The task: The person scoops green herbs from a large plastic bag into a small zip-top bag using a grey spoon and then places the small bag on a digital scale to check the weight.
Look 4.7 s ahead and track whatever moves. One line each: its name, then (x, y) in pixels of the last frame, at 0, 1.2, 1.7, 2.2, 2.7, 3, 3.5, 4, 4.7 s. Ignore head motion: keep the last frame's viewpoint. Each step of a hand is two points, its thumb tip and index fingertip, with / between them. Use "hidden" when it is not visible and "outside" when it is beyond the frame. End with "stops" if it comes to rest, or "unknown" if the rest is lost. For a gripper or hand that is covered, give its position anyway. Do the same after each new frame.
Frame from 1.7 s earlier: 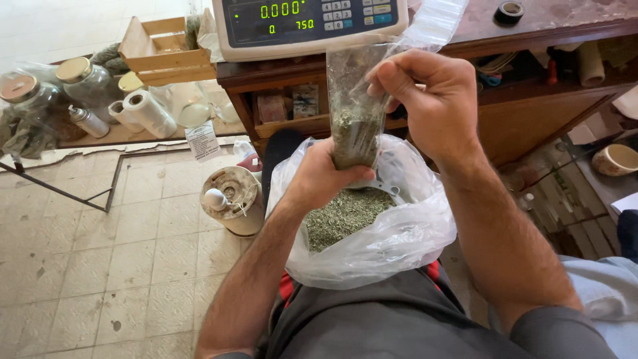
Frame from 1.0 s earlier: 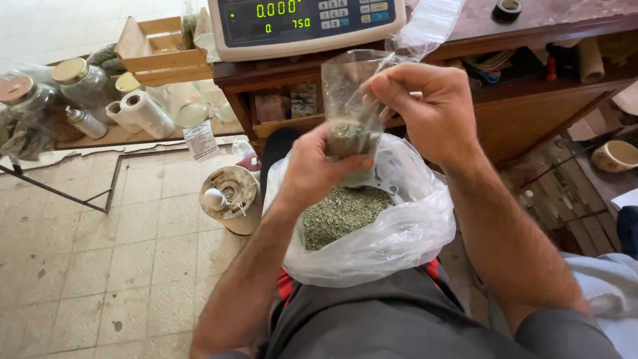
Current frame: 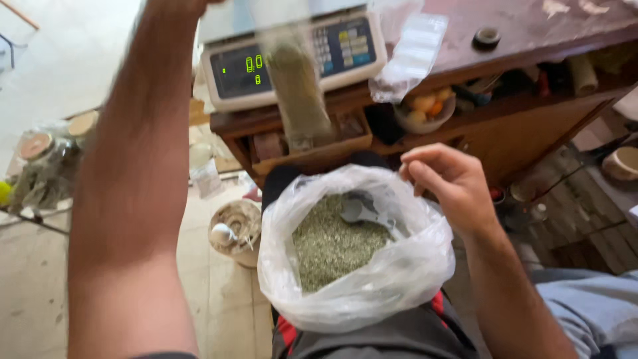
small clear bag filled with green herbs: (296, 80) (269, 13) (194, 54) (133, 87) (147, 115) (145, 96) (176, 81) (174, 81) (182, 79)
left hand: (272, 37)/(290, 37) (264, 51)/(263, 7) unknown
right hand: (412, 166)/(405, 158) (467, 202)/(461, 198) (479, 201)/(472, 198) (473, 193)/(468, 191) (480, 195)/(473, 192) (483, 203)/(478, 200) (476, 213)/(472, 210) (467, 208)/(462, 205) (468, 140)/(466, 137)

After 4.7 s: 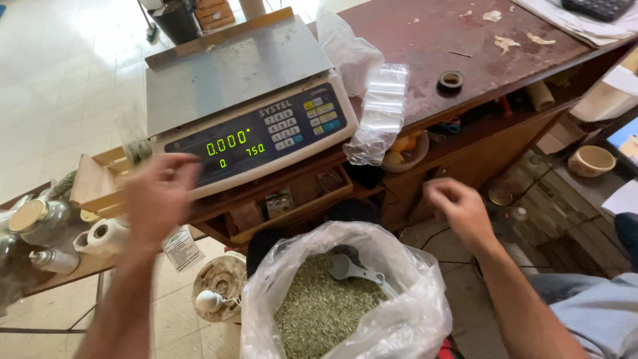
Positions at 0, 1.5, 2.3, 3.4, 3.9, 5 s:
empty small clear plastic bag: hidden hidden (301, 177) (330, 346) outside (317, 345)
left hand: (197, 169)/(197, 157) (358, 132)/(357, 133) (273, 169)/(267, 175) (321, 330)/(314, 340) (353, 347)/outside (252, 343)/(259, 345)
right hand: (427, 188)/(425, 184) (383, 107)/(378, 103) (384, 106)/(381, 94) outside outside/(357, 350) (374, 332)/(365, 323)

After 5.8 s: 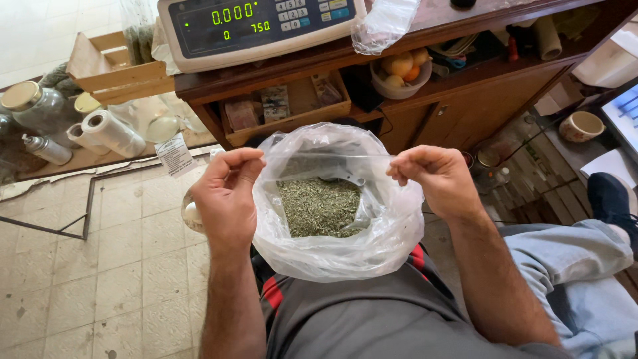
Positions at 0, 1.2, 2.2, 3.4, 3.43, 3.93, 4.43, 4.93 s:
empty small clear plastic bag: (327, 166) (345, 164) (341, 172) (345, 168) (346, 168) (386, 184) (392, 180) (414, 142)
left hand: (263, 155)/(259, 149) (285, 170)/(281, 169) (278, 161)/(276, 164) (277, 163)/(274, 160) (277, 163)/(274, 160) outside/(309, 340) (343, 353)/(391, 350) (379, 208)/(349, 175)
right hand: (397, 161)/(393, 161) (417, 149)/(413, 169) (419, 148)/(416, 154) (421, 158)/(421, 143) (421, 157)/(422, 141) (424, 153)/(423, 138) (423, 147)/(422, 135) (436, 115)/(441, 120)

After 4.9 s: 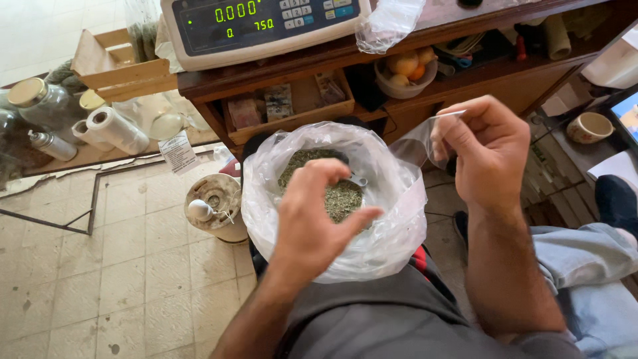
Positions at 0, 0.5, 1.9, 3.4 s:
empty small clear plastic bag: (417, 143) (421, 130) (387, 159) (400, 148)
left hand: (380, 210)/(350, 175) (337, 168)/(337, 149) (302, 160)/(307, 171) (318, 172)/(312, 159)
right hand: (440, 116)/(445, 121) (496, 94)/(506, 103) (480, 126)/(485, 125) (504, 122)/(502, 128)

